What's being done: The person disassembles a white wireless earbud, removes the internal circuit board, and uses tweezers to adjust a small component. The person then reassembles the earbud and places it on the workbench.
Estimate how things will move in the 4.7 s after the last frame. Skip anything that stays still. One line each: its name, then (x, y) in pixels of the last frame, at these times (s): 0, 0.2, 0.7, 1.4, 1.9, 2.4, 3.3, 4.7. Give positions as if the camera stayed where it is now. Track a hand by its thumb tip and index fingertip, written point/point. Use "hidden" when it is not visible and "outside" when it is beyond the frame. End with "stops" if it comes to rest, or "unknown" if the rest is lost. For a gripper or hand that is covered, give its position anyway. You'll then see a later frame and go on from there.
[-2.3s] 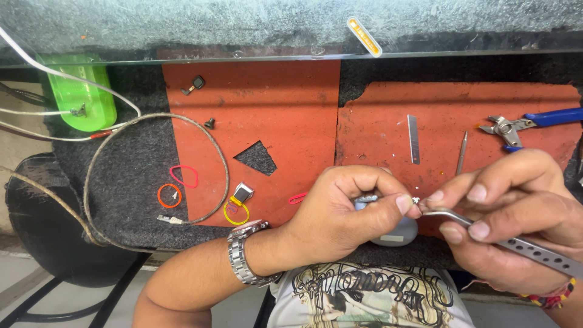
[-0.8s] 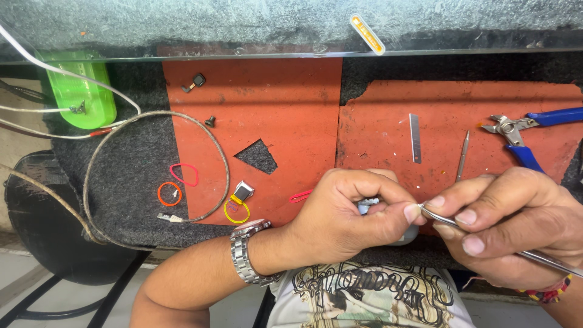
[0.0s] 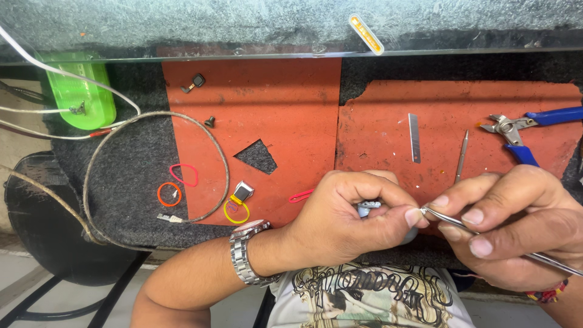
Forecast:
metal tweezers: (510, 248) (512, 245) (537, 234) (531, 224) (533, 205) (518, 213) (499, 219) (455, 202)
small narrow circuit board: (423, 210) (424, 208) (429, 204) (430, 196) (431, 201) (422, 180) (425, 194) (416, 184)
pale blue earbud stem shell: (367, 207) (366, 206) (367, 206) hidden hidden (357, 178) (362, 175) (359, 173)
left hand: (410, 219)/(415, 229) (411, 219)/(416, 226) (414, 215)/(421, 217) (411, 205)/(424, 179) (412, 205)/(426, 181) (403, 182)/(405, 176) (407, 182)/(404, 192) (401, 180)/(394, 191)
right hand: (486, 250)/(485, 223) (471, 242)/(487, 249) (484, 208)/(500, 216) (439, 201)/(433, 190) (438, 198)/(428, 193) (428, 184)/(423, 168) (426, 188)/(421, 178) (419, 167)/(422, 165)

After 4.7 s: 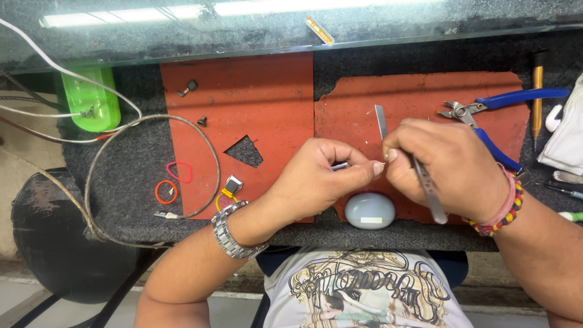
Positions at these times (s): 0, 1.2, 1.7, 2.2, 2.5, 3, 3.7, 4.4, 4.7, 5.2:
metal tweezers: (426, 185) (482, 208) (481, 217) (477, 200) (505, 155) (513, 77) (446, 198) (492, 204) (494, 210) (494, 212)
small narrow circuit board: (383, 164) (388, 184) (388, 184) (388, 172) (429, 106) (475, 8) outside stops
pale blue earbud stem shell: (340, 166) hidden (342, 190) (337, 181) (339, 152) (355, 141) (366, 166) (393, 178) (397, 183) (401, 191)
left hand: (377, 169)/(374, 181) (378, 191)/(385, 212) (380, 201)/(387, 208) (377, 178)/(385, 190) (333, 118)/(374, 127) (355, 156)/(375, 102) (360, 180)/(341, 84) (378, 203)/(372, 115) (381, 202)/(386, 170) (389, 210)/(395, 177)
right hand: (392, 155)/(394, 153) (401, 198)/(396, 189) (402, 197)/(399, 189) (404, 181)/(401, 174) (451, 110)/(459, 107) (498, 39)/(500, 40) (390, 175)/(380, 147) (410, 183)/(412, 160) (413, 188)/(415, 165) (412, 199)/(407, 189)

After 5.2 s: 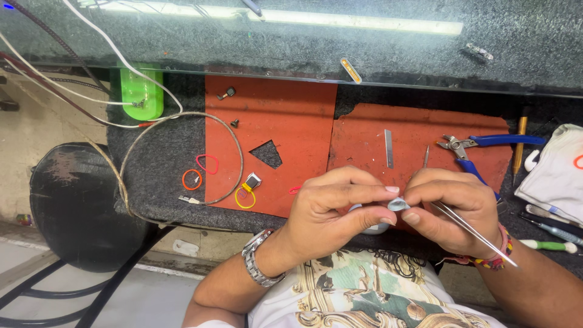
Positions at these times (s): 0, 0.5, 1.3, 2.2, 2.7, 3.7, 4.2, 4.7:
metal tweezers: (472, 231) (475, 235) (511, 186) (493, 170) (474, 171) (525, 132) (501, 168) (482, 216)
pale blue earbud stem shell: (398, 204) (395, 210) (329, 144) (327, 150) stops
left hand: (387, 218)/(395, 193) (387, 222)/(397, 194) (331, 153)/(330, 136) (338, 159)/(335, 135) (275, 149)/(267, 128) (375, 221)/(378, 210) (362, 222)/(364, 209) (320, 185)/(329, 169)
right hand: (406, 212)/(403, 203) (408, 224)/(404, 217) (501, 159)/(450, 143) (458, 139)/(440, 131) (438, 150)/(434, 142) (487, 119)/(490, 112) (462, 156)/(464, 148) (454, 203)/(458, 199)

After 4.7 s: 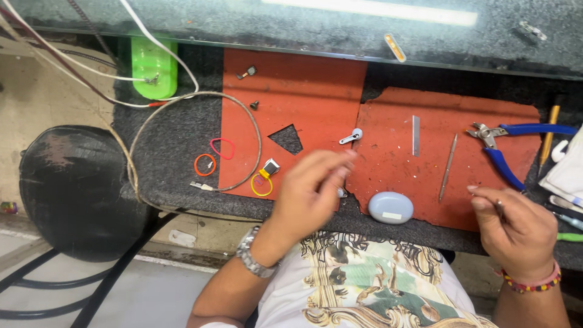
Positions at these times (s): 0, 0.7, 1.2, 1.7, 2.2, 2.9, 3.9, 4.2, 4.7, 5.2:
metal tweezers: (500, 208) (485, 188) (465, 200) (452, 224) (453, 216) (455, 208) (466, 214) (465, 208) (457, 202) (458, 202)
earbud head with speaker and battery: (343, 193) (342, 192) (370, 195) (397, 219) (404, 215) (403, 214) (404, 207) (404, 203) stops
left hand: (341, 172)/(352, 156) (337, 199)/(339, 187) (358, 206)/(363, 192) (382, 229)/(391, 208) (386, 228)/(402, 206) (386, 217)/(397, 209) (385, 206)/(397, 203) (392, 223)/(396, 186) (394, 221)/(406, 208) (389, 220)/(396, 204)
right hand: (472, 194)/(475, 191) (462, 179)/(466, 173) (437, 194)/(438, 186) (411, 236)/(413, 206) (414, 222)/(413, 206) (420, 218)/(417, 199) (416, 219)/(435, 187) (416, 215)/(434, 185) (412, 220)/(423, 184) (420, 214)/(423, 187)

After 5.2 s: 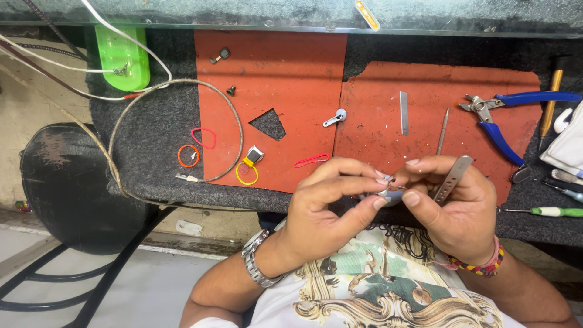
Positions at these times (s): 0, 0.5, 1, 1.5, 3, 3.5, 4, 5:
metal tweezers: (451, 181) (448, 191) (429, 189) (436, 186) (452, 160) (457, 163) (461, 203) (458, 170)
earbud head with speaker and battery: (388, 182) (379, 181) (378, 186) (381, 181) (382, 196) (384, 195) (384, 189) (383, 183)
left hand: (377, 204)/(382, 188) (365, 184)/(374, 170) (368, 181)/(370, 169) (368, 186)/(378, 175) (375, 209)/(375, 202) (376, 207)/(375, 203) (382, 205)/(381, 191) (379, 199)/(380, 185)
right hand: (411, 196)/(414, 167) (409, 200)/(412, 175) (387, 192)/(390, 178) (387, 189)/(394, 176) (405, 192)/(410, 160) (409, 188)/(417, 163) (400, 195)/(429, 179) (411, 184)/(433, 177)

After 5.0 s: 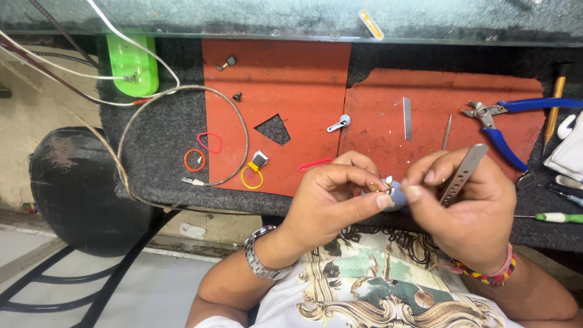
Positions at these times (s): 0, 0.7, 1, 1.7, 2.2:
metal tweezers: (461, 176) (483, 199) (469, 240) (445, 241) (443, 240)
right hand: (415, 189)/(437, 182) (459, 207)/(494, 190) (429, 223)/(470, 230) (408, 230)/(440, 234) (408, 231)/(438, 238)

